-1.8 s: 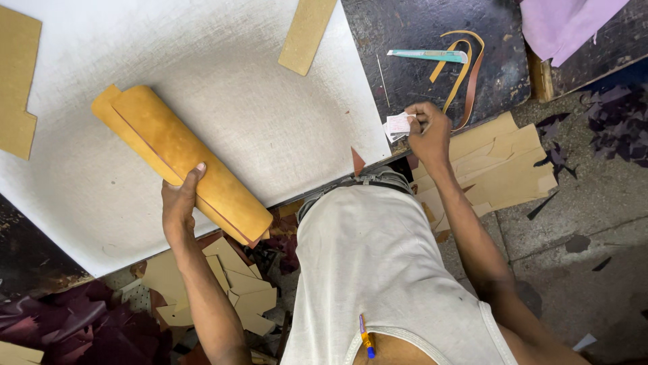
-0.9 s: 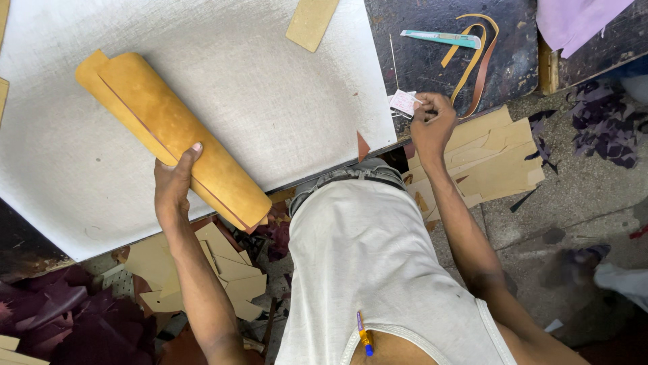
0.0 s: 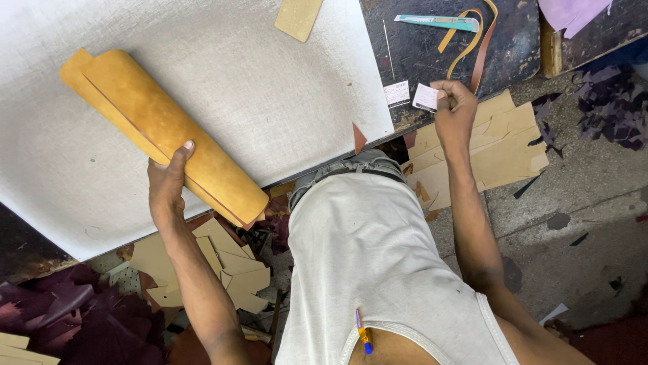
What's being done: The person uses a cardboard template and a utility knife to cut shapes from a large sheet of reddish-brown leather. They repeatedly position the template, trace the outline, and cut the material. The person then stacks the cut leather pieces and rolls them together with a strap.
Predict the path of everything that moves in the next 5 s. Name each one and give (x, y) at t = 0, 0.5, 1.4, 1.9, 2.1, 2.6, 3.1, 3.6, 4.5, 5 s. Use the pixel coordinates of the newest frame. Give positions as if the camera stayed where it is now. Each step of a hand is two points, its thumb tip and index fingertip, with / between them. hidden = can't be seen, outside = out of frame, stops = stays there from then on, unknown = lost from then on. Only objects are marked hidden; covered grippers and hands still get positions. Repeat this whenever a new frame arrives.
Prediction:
small white printed label: (426, 98) (406, 108) (379, 113) (340, 120) stops
right hand: (439, 92)/(432, 87) (424, 103)/(407, 87) (388, 106)/(386, 99) (391, 100)/(406, 91) (391, 99)/(402, 95) (407, 97)/(415, 99) (413, 96)/(420, 97) (402, 97)/(405, 93) (393, 64)/(395, 64) (397, 77)/(399, 77)

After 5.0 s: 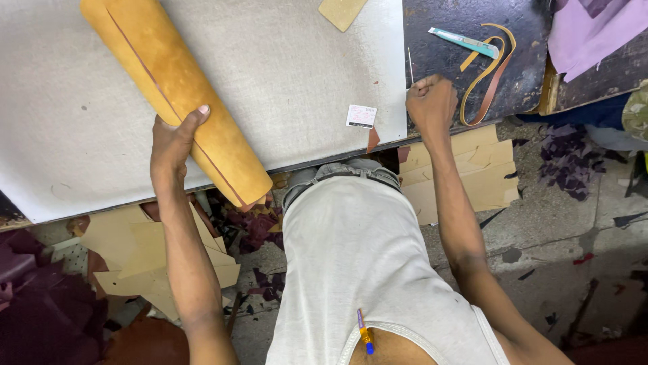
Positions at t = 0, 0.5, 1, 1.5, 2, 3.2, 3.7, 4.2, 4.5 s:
rolled tan leather bundle: (180, 91) (185, 103) (168, 122) (224, 159) (228, 148) (246, 143) (246, 147) stops
small white printed label: (360, 117) (360, 117) (360, 117) (360, 117) (360, 117) (250, 144) (254, 156) (263, 155) (262, 155)
thin tan leather strap: (492, 83) (492, 83) (490, 81) (386, 82) (284, 84) (284, 84) (284, 84) (276, 111) (260, 121)
left hand: (206, 111)/(188, 98) (205, 111)/(189, 99) (191, 163)/(216, 114) (221, 231)/(271, 165) (235, 159)/(234, 139) (252, 158)/(253, 149) (253, 161)/(247, 156) (254, 157)/(240, 150) (253, 158)/(241, 149)
right hand: (416, 88)/(419, 89) (434, 96)/(439, 86) (486, 101)/(484, 103) (291, 165)/(293, 159) unknown

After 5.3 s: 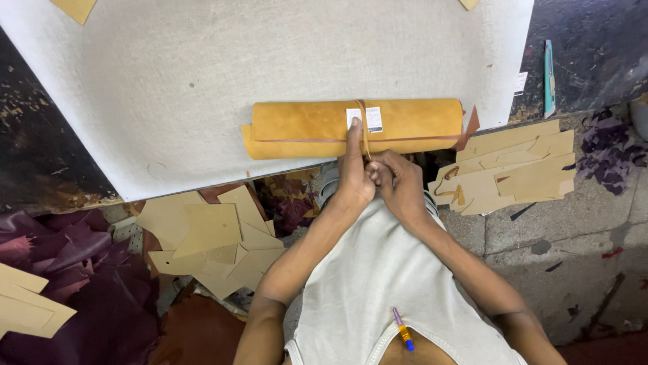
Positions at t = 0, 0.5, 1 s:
rolled tan leather bundle: (354, 128) (357, 107) (365, 102)
small white printed label: (364, 120) (363, 83) hidden
thin tan leather strap: (364, 132) (367, 103) (363, 103)
left hand: (354, 121)/(370, 133) (377, 157)/(376, 159) (365, 128)/(366, 143)
right hand: (378, 164)/(374, 160) (376, 129)/(375, 123) (378, 130)/(369, 120)

